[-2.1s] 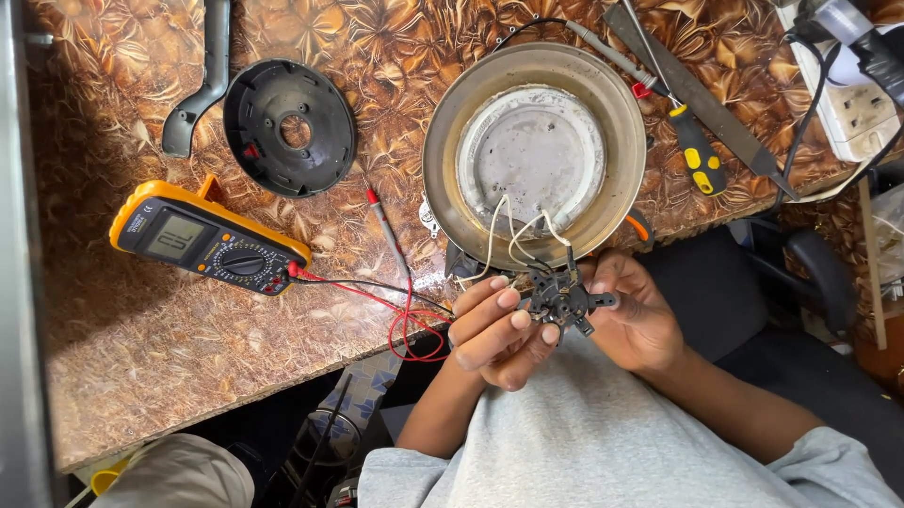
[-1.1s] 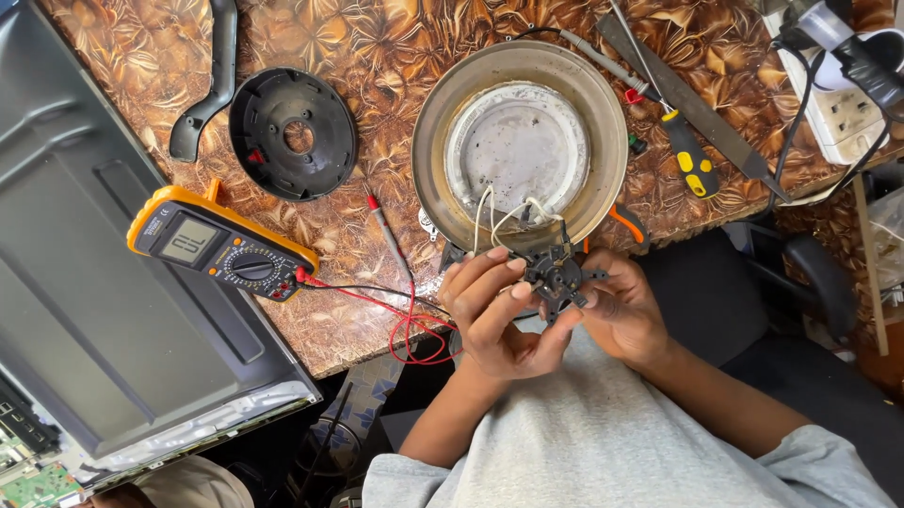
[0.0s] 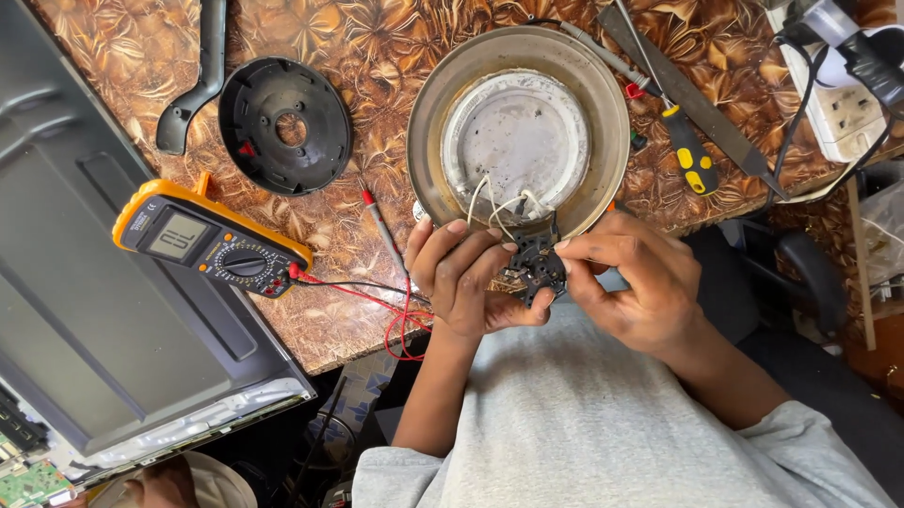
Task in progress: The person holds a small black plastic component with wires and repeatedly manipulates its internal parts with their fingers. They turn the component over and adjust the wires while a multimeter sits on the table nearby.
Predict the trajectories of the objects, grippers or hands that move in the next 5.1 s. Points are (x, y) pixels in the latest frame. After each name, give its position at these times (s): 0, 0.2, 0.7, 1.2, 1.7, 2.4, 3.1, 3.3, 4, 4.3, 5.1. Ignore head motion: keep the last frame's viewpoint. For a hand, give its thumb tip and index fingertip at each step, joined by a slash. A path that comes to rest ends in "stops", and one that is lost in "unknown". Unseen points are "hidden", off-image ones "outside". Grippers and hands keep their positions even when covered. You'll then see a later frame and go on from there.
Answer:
right hand: (564, 248)/(557, 244) (570, 254)/(553, 253) (566, 255)/(544, 260) (563, 263)/(545, 259) (565, 272)/(554, 268) (558, 267)/(546, 270) (568, 267)/(555, 271) (565, 269)/(549, 266) stops

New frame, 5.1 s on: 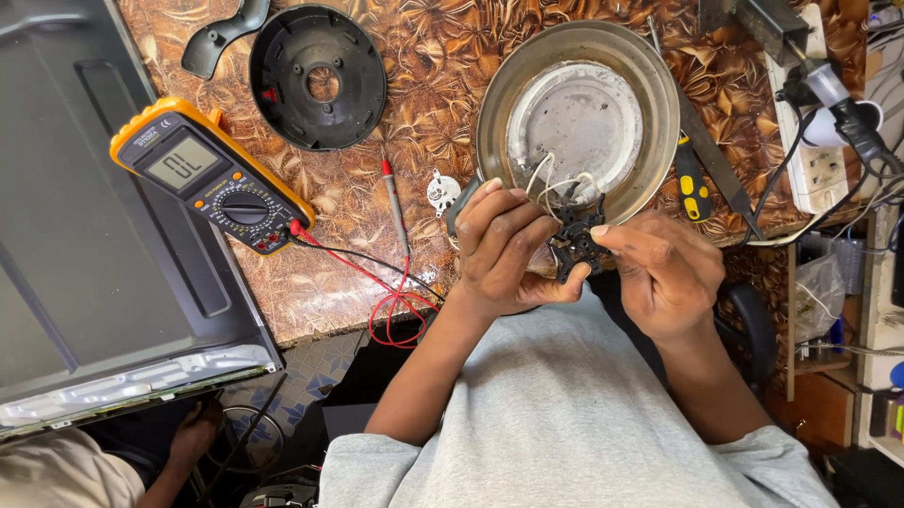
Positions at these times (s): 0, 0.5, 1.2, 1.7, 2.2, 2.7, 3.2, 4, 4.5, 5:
left hand: (596, 268)/(558, 224) (593, 269)/(558, 224) (595, 275)/(560, 225) (596, 275)/(558, 225) (602, 277)/(562, 224) (597, 267)/(562, 212) (591, 277)/(562, 219) stops
right hand: (616, 234)/(596, 230) (613, 234)/(592, 231) (617, 235)/(595, 232) (620, 234)/(596, 231) (629, 231)/(604, 231) (622, 221)/(598, 219) (624, 232)/(608, 230) (624, 235)/(619, 229) (627, 237)/(618, 229) (622, 237)/(610, 227)

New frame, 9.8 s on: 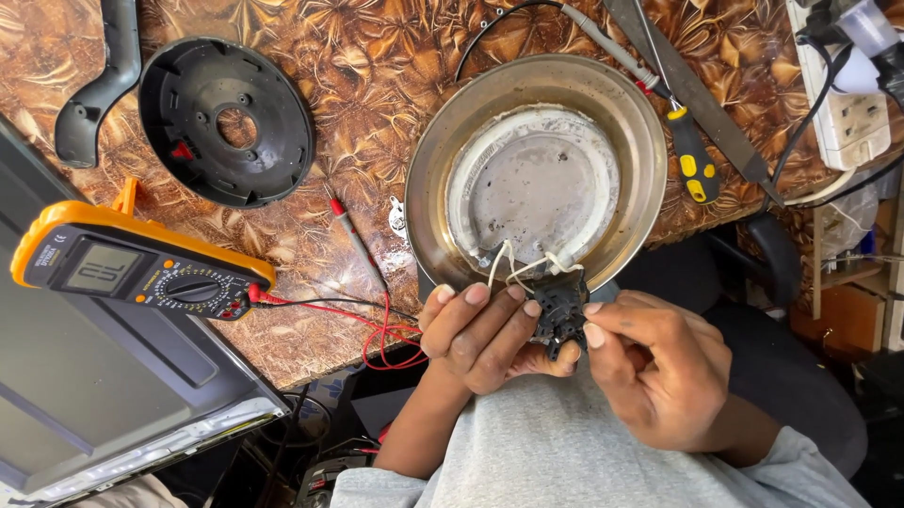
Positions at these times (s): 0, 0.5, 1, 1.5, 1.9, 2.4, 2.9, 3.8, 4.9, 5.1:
right hand: (597, 330)/(593, 313) (589, 332)/(589, 317) (589, 336)/(588, 316) (588, 332)/(587, 315) (590, 334)/(591, 316) (589, 335)/(587, 316) (587, 344)/(589, 322) (589, 336)/(591, 318) (584, 324)/(595, 315) (578, 326)/(591, 321)

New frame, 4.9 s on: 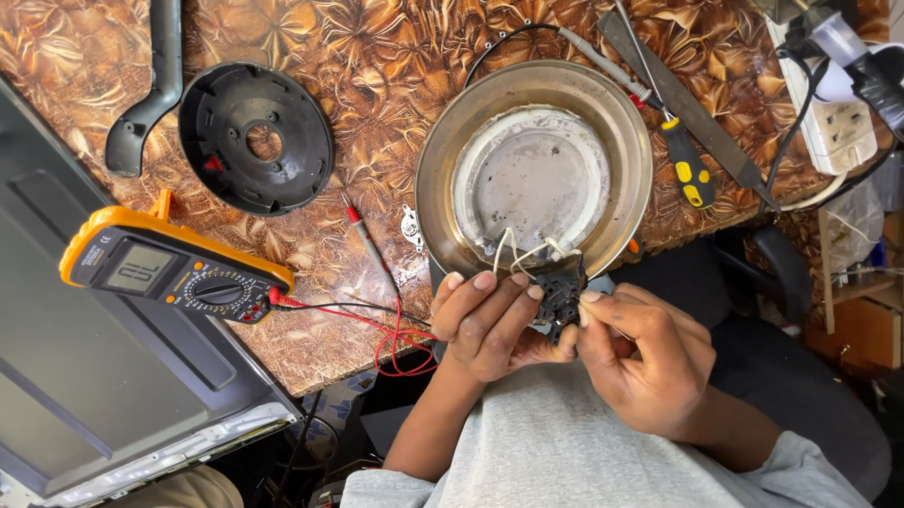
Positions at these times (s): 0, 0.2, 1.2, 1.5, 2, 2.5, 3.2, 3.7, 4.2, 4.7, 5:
right hand: (581, 308)/(591, 299) (576, 311)/(588, 305) (585, 328)/(586, 308) (593, 306)/(576, 304) (597, 296)/(571, 292) (588, 294)/(562, 287) (587, 293)/(564, 290) (590, 297)/(566, 292) (599, 302)/(588, 291) (594, 314)/(591, 296) (589, 311)/(586, 293)

